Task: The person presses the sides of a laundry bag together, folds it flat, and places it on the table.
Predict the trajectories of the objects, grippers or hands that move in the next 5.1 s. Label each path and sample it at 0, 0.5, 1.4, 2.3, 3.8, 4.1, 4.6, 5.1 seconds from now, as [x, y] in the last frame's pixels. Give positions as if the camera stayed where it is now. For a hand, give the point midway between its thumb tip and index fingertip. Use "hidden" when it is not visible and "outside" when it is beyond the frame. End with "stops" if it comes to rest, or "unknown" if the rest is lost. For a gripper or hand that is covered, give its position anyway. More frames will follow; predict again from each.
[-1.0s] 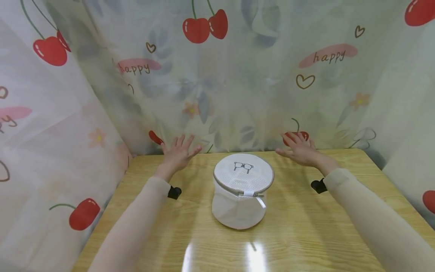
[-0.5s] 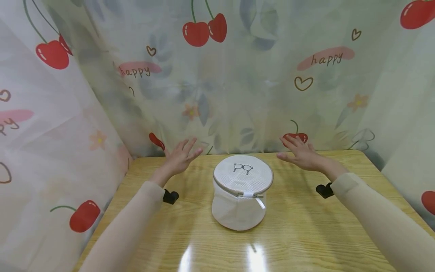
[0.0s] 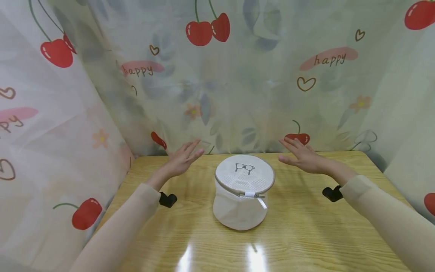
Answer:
left hand: [202, 144] [204, 146] [207, 149] [214, 158] [229, 170] [231, 172] [230, 171] [236, 163]
right hand: [278, 149] [279, 151] [277, 154] [270, 162] [255, 175] [252, 178] stops

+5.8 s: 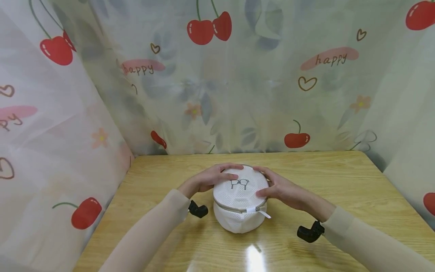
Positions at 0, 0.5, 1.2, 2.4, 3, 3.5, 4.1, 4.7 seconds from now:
left hand: [240, 170] [238, 169] [236, 171] [232, 179] [222, 169] [225, 172] [228, 184] [229, 194]
right hand: [252, 178] [258, 187] [244, 192] [241, 203] [265, 176] [253, 170] [239, 184] [238, 193]

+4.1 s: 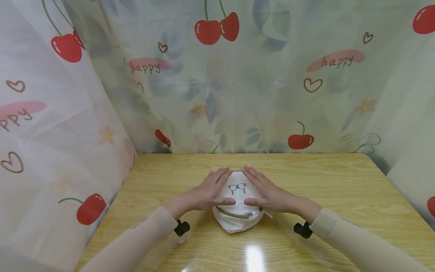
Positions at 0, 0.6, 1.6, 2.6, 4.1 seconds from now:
left hand: [232, 183] [233, 193] [235, 200] [237, 194] [252, 221]
right hand: [244, 183] [242, 193] [242, 199] [252, 177] [233, 185]

